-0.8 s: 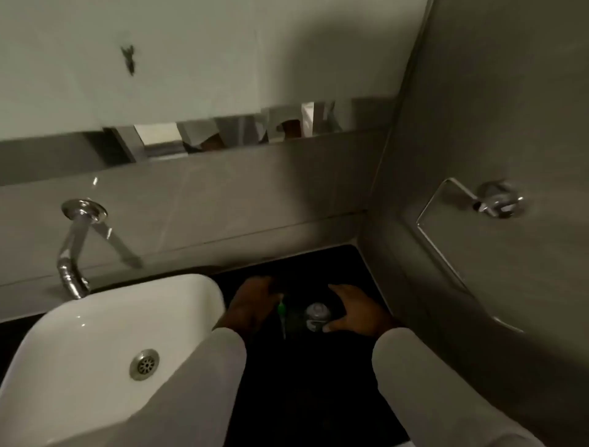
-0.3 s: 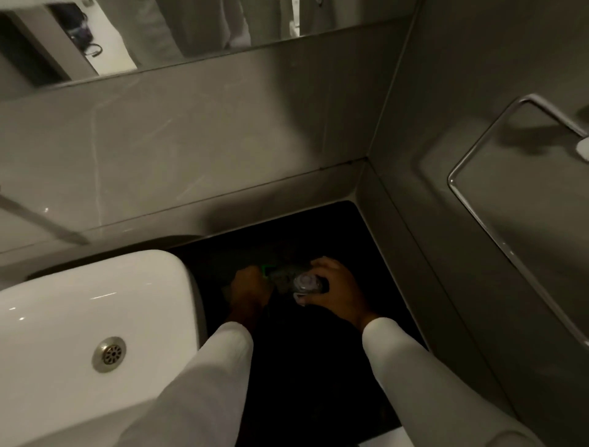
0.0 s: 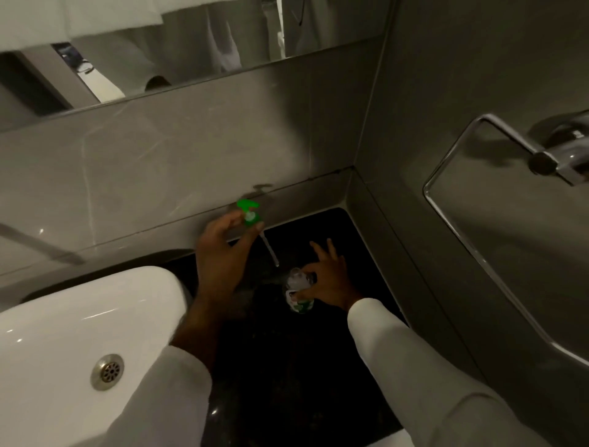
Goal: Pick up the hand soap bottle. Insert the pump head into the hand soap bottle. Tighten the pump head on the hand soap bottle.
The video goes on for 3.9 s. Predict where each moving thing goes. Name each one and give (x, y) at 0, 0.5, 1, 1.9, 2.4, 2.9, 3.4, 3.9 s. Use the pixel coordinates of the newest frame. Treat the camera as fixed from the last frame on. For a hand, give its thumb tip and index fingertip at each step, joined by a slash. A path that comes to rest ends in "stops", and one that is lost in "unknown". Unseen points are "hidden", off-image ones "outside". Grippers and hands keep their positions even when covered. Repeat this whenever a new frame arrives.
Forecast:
green pump head with tube: (250, 217) (290, 246) (295, 269) (298, 267) (295, 266) (297, 265) (297, 269) (299, 281)
left hand: (260, 226)/(250, 212) (297, 257)/(289, 241) (300, 282)/(297, 263) (301, 281)/(284, 251) (294, 279)/(285, 252) (305, 281)/(292, 263) (305, 277)/(294, 274) (298, 294)/(305, 275)

